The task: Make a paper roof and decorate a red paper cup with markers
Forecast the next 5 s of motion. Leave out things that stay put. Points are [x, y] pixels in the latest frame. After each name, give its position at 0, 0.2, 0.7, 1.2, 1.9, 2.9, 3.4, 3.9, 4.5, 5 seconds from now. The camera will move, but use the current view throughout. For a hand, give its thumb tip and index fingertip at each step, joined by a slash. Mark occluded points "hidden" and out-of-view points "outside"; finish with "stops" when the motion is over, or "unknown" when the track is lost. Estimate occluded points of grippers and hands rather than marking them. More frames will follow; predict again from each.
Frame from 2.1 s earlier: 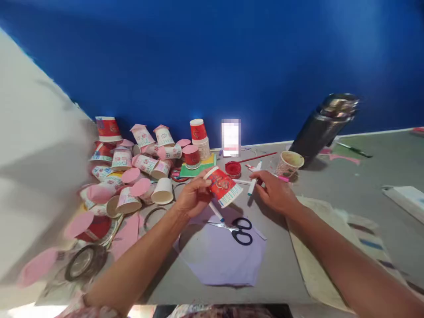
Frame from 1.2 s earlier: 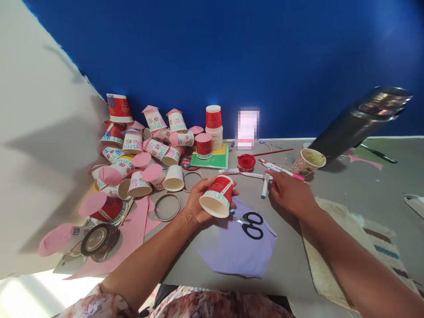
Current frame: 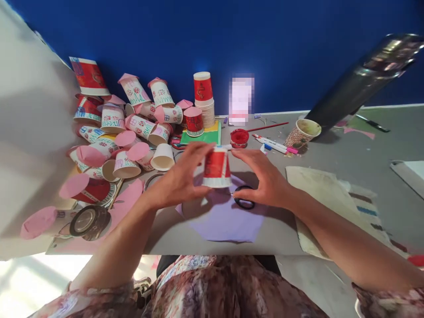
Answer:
red paper cup with teal drawing: [217, 168] [189, 166] [193, 187] [210, 196] [200, 151] [210, 130] stops
black-handled scissors: [238, 195] [236, 195] [233, 190] [251, 178] [281, 181] stops
purple paper sheet: [224, 215] [224, 215] [224, 215] [224, 215] [224, 215] [224, 215] [229, 206] [224, 209] [221, 203] [216, 202]
left hand: [212, 188]/[218, 146] [191, 190]/[174, 148] [188, 207]/[178, 174] [206, 212]/[198, 182] [198, 164]/[201, 140] [219, 175]/[220, 153] [227, 234]/[234, 200] [225, 246]/[233, 202] [251, 249]/[252, 209] [254, 263]/[254, 211]
right hand: [231, 190]/[229, 158] [245, 196]/[247, 191] [244, 193]/[248, 192] [262, 185]/[270, 187] [286, 187]/[295, 195] [282, 184]/[293, 193] [289, 177]/[297, 183] [248, 212]/[247, 190] [252, 210]/[255, 191] [234, 228]/[226, 192]

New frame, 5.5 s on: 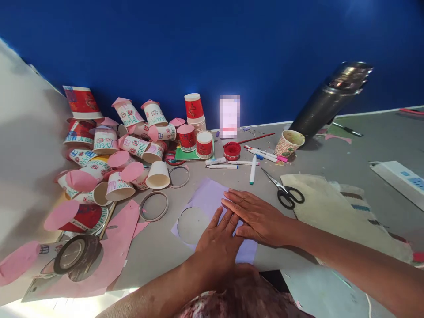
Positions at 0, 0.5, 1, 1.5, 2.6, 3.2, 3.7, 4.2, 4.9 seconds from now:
white marker with teal end: [253, 169] [253, 169] [253, 169] [253, 172] [275, 171] [270, 169] [269, 168] [257, 187] [246, 194]
thick metal ring: [154, 206] [154, 206] [154, 206] [154, 206] [154, 206] [156, 209] [158, 208] [228, 212] [228, 215]
left hand: [258, 278]/[250, 224] [253, 279]/[248, 222] [227, 271]/[238, 224] [229, 263]/[236, 220] [163, 235]/[160, 221] [161, 215]/[161, 208] [158, 217]/[159, 224] [221, 228]/[223, 233] [225, 233]/[229, 226]
right hand: [235, 236]/[223, 203] [241, 228]/[229, 201] [294, 215]/[294, 196] [267, 174]/[253, 174] [267, 171]/[263, 166] [264, 171]/[261, 166] [263, 170]/[260, 167] [251, 199]/[248, 193] [246, 205]/[241, 202]

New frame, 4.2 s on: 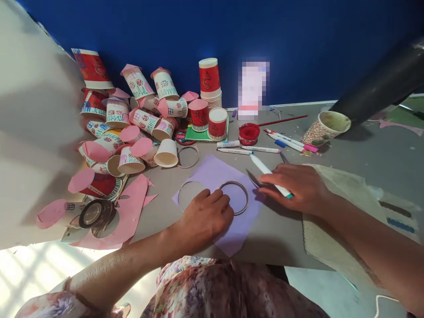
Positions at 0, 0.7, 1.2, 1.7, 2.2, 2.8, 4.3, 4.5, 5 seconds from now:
white marker with teal end: [271, 176] [257, 182] [256, 184] [260, 185] [259, 184] [258, 184] [258, 193] [254, 191] [251, 194]
thick metal ring: [233, 198] [232, 201] [216, 176] [217, 177] [211, 178] [211, 173] [211, 170] stops
left hand: [223, 213]/[225, 218] [227, 218]/[233, 212] [211, 190]/[215, 190] [230, 217]/[227, 195] [226, 216]/[222, 192] [226, 214]/[221, 189] [209, 224]/[217, 216] [213, 206]/[216, 184] [213, 206]/[215, 182]
right hand: [260, 188]/[258, 181] [254, 193]/[249, 189] [255, 191]/[247, 189] [257, 194]/[248, 190] [255, 194]/[248, 190] [256, 194]/[248, 190] [256, 202]/[245, 197] [253, 203]/[243, 195] [253, 205]/[243, 199]

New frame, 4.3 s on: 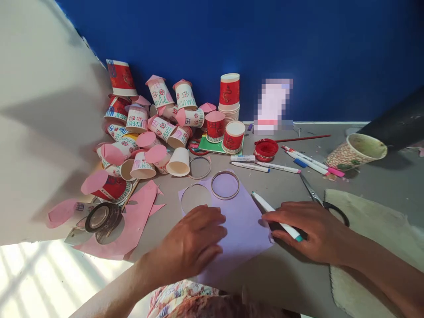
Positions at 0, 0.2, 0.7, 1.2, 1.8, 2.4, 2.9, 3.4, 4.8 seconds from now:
white marker with teal end: [277, 216] [273, 214] [268, 216] [269, 215] [271, 216] [268, 216] [278, 199] [213, 167] [213, 160]
left hand: [219, 245]/[228, 237] [225, 224]/[230, 201] [224, 224]/[228, 198] [221, 223]/[228, 198] [231, 235]/[238, 214] [237, 240]/[232, 212] [237, 240]/[234, 216] [236, 238]/[233, 215] [234, 236]/[232, 214]
right hand: [274, 228]/[262, 220] [271, 228]/[260, 218] [269, 229]/[259, 222] [269, 226]/[258, 221] [273, 226]/[257, 220] [271, 222]/[255, 218] [272, 205]/[259, 194] [206, 164]/[214, 170] [206, 158]/[218, 164]

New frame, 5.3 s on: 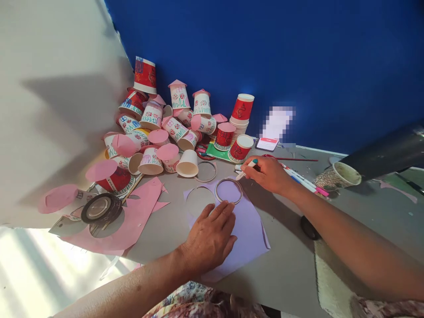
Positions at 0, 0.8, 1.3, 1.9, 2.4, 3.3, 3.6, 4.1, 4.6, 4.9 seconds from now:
white marker with teal end: [247, 170] [260, 205] [251, 223] [259, 221] [231, 223] [231, 221] [256, 217] [275, 204] [270, 187] [268, 189]
thick metal ring: [229, 192] [230, 193] [230, 195] [230, 194] [229, 193] [230, 192] [230, 192] [232, 191] [167, 190] [155, 203]
left hand: [234, 237]/[235, 217] [233, 235]/[242, 200] [232, 232]/[237, 193] [216, 193]/[225, 185] [213, 191]/[236, 186] [212, 190]/[231, 185] [214, 191]/[233, 185] [230, 201]/[238, 172] [168, 200]/[165, 165] [157, 207]/[157, 179]
right hand: [241, 167]/[244, 174] [254, 205]/[252, 206] [243, 223]/[240, 219] [254, 223]/[248, 219] [227, 224]/[225, 220] [227, 220]/[227, 218] [252, 219]/[249, 215] [273, 204]/[268, 199] stops

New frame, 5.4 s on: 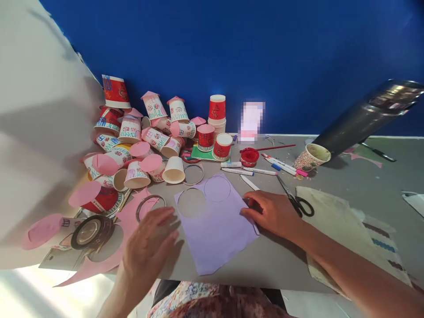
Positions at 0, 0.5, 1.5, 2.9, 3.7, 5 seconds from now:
black-handled scissors: [293, 199] [293, 199] [298, 198] [248, 197] [249, 198] [262, 200]
purple paper sheet: [216, 223] [221, 232] [229, 219] [217, 227] [215, 229] [214, 240]
left hand: [173, 227]/[171, 212] [188, 207]/[180, 189] [215, 188]/[208, 191] [210, 191]/[204, 190] [208, 191]/[201, 194] [208, 198]/[202, 201]
right hand: [245, 206]/[244, 201] [251, 203]/[245, 207] [298, 199]/[300, 210] [247, 203]/[256, 209] [247, 205]/[254, 213] [262, 213]/[273, 213]

